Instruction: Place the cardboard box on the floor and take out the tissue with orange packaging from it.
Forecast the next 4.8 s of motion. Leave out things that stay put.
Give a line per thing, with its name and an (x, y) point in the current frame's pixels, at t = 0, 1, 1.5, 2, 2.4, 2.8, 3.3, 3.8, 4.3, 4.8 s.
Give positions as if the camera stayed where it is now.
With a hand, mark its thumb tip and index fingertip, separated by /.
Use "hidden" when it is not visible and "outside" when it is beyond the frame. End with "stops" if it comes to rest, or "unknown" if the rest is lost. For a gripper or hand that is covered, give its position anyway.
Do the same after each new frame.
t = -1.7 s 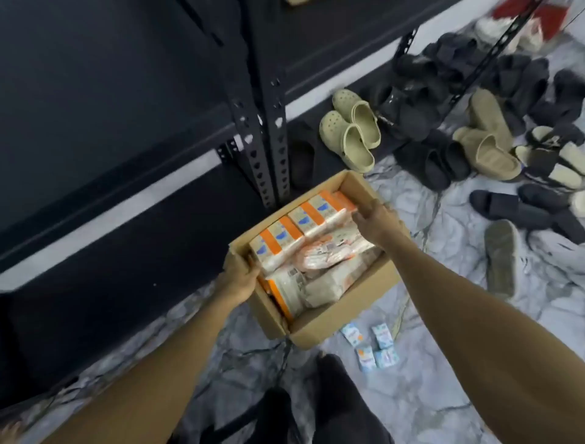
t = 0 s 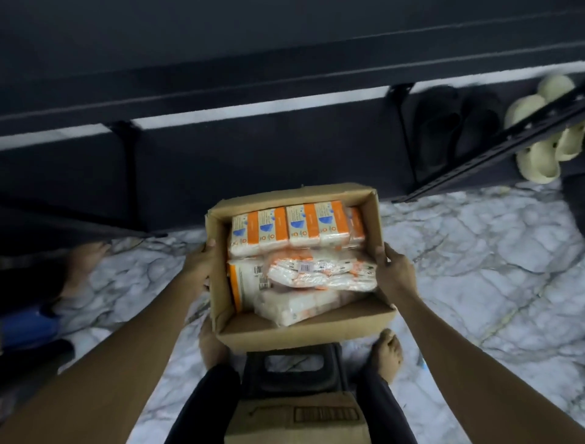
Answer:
open cardboard box: (300, 270) (290, 261) (292, 268) stops
orange and white tissue multipack: (288, 227) (288, 227) (288, 227) (288, 227) (288, 227) (288, 227) (288, 227) (288, 227) (277, 222) (279, 222)
left hand: (214, 238)/(223, 252) (221, 221)/(202, 216) (249, 215)/(233, 196) (252, 224)/(230, 194) (250, 258)/(225, 232) (263, 284)/(259, 278) (263, 288)/(255, 278) (259, 269)/(246, 261) (243, 228)/(223, 230) (232, 245)/(222, 234)
right hand: (381, 246)/(380, 243) (333, 210)/(362, 184) (317, 203)/(326, 187) (313, 211)/(328, 183) (318, 248)/(330, 216) (305, 282)/(322, 250) (312, 294)/(323, 259) (307, 245)/(330, 230) (317, 222)/(328, 214) (326, 234)/(336, 223)

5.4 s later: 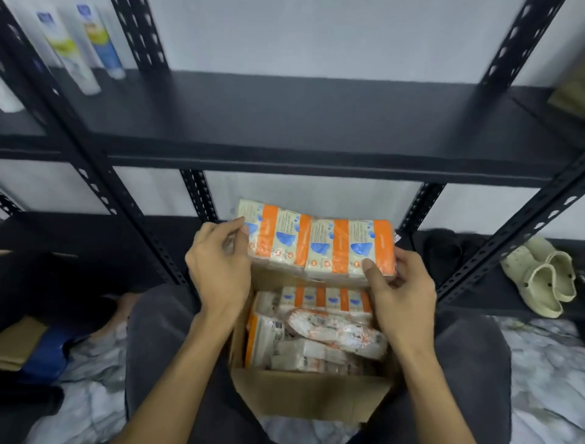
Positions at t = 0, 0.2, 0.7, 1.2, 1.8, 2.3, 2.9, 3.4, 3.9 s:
orange and white tissue multipack: (315, 243) (325, 187) (336, 107) (328, 115) (330, 115) (332, 116) (332, 123) (333, 126) (337, 131)
left hand: (242, 228)/(240, 219) (222, 159)/(218, 150) (250, 76)/(250, 72) (327, 102)/(267, 84) (316, 82)/(304, 62) (321, 87)/(316, 86) (324, 99)/(307, 96) (325, 59)/(320, 63) (321, 70)/(297, 64)
right hand: (370, 262)/(384, 250) (399, 212)/(422, 196) (392, 102)/(407, 101) (391, 85)/(403, 87) (346, 107)/(365, 113) (352, 92)/(349, 90) (351, 101)/(350, 97) (347, 66)/(345, 62) (341, 71)/(339, 66)

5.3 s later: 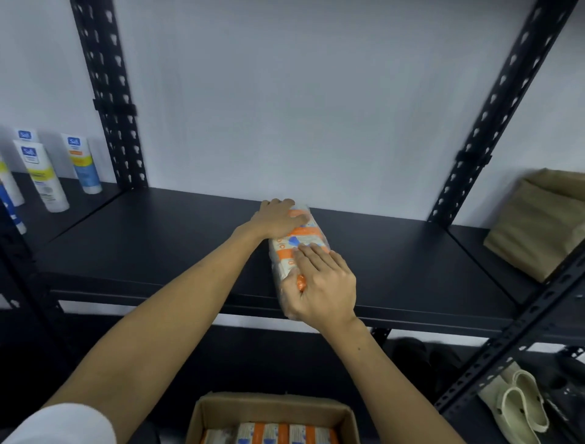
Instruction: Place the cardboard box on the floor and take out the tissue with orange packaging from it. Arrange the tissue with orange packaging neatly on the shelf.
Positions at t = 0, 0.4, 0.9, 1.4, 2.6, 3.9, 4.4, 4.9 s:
orange and white tissue multipack: (298, 256) (307, 258) (345, 262) (421, 260) (443, 245) (454, 246) stops
left hand: (307, 215)/(292, 204) (295, 225)/(279, 212) (333, 235)/(315, 218) (412, 233)/(396, 217) (442, 224)/(417, 209) (302, 389)/(300, 345) outside outside/(247, 440)
right hand: (293, 267)/(297, 255) (323, 265)/(328, 250) (385, 272)/(378, 264) (465, 267)/(462, 261) (494, 246)/(490, 246) (355, 372)/(353, 349) outside outside/(321, 443)

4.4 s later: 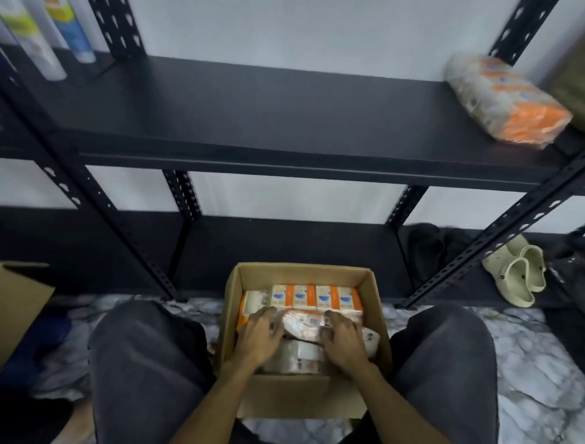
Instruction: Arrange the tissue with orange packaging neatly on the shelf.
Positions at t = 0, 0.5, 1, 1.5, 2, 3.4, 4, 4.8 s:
orange and white tissue multipack: (315, 299) (311, 299) (312, 305) (305, 302) (296, 289) (352, 142) (343, 133) (329, 137)
left hand: (284, 322)/(279, 311) (291, 304)/(283, 290) (283, 295)/(278, 297) (277, 289)/(271, 284) (265, 279)/(260, 272) (279, 86)/(273, 66) (281, 70)/(277, 69) (290, 52)/(275, 64)
right hand: (323, 327)/(325, 316) (334, 299)/(345, 294) (330, 307)/(334, 295) (345, 298)/(339, 301) (338, 293)/(338, 291) (449, 116)/(439, 121) (416, 100)/(411, 105) (379, 103)/(383, 113)

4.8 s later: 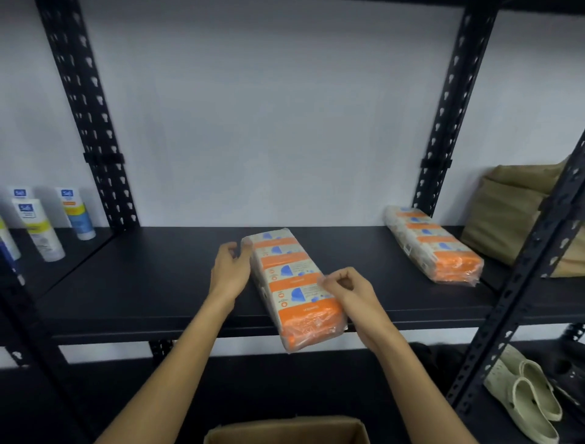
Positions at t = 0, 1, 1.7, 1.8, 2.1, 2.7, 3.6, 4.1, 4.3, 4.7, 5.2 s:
orange and white tissue multipack: (293, 287) (301, 288) (306, 286) (304, 287) (297, 290) (297, 288) (306, 278) (390, 237) (413, 231) (412, 233) (414, 228)
left hand: (248, 239)/(240, 242) (283, 249)/(287, 250) (281, 232)/(274, 218) (291, 224)/(288, 212) (316, 230)/(312, 228) (313, 225)/(307, 218) (304, 245)/(305, 244) (389, 201)/(389, 204) (418, 195)/(416, 200) (415, 212)/(418, 210) (432, 207)/(418, 210)
right hand: (318, 279)/(326, 282) (309, 268)/(313, 257) (298, 248)/(301, 238) (289, 265)/(295, 259) (287, 271)/(289, 253) (290, 269)/(292, 253) (331, 260)/(324, 253) (426, 217)/(421, 208) (450, 211)/(442, 207) (455, 207)/(453, 206) (485, 220)/(476, 224)

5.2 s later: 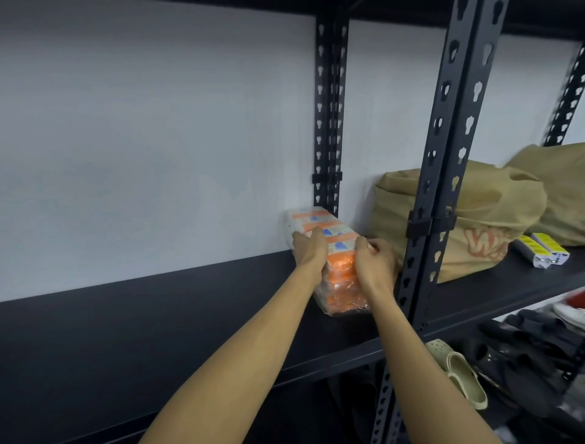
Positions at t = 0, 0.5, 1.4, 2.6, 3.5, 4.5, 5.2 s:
orange and white tissue pack in clear wrap: hidden hidden hidden outside outside outside (89, 383)
left hand: (318, 229)/(310, 233) (288, 249)/(282, 249) (133, 407)/(135, 374) outside outside outside outside/(13, 345)
right hand: (366, 239)/(360, 243) (346, 239)/(349, 232) (203, 386)/(219, 353) outside outside outside (146, 393)/(156, 359)

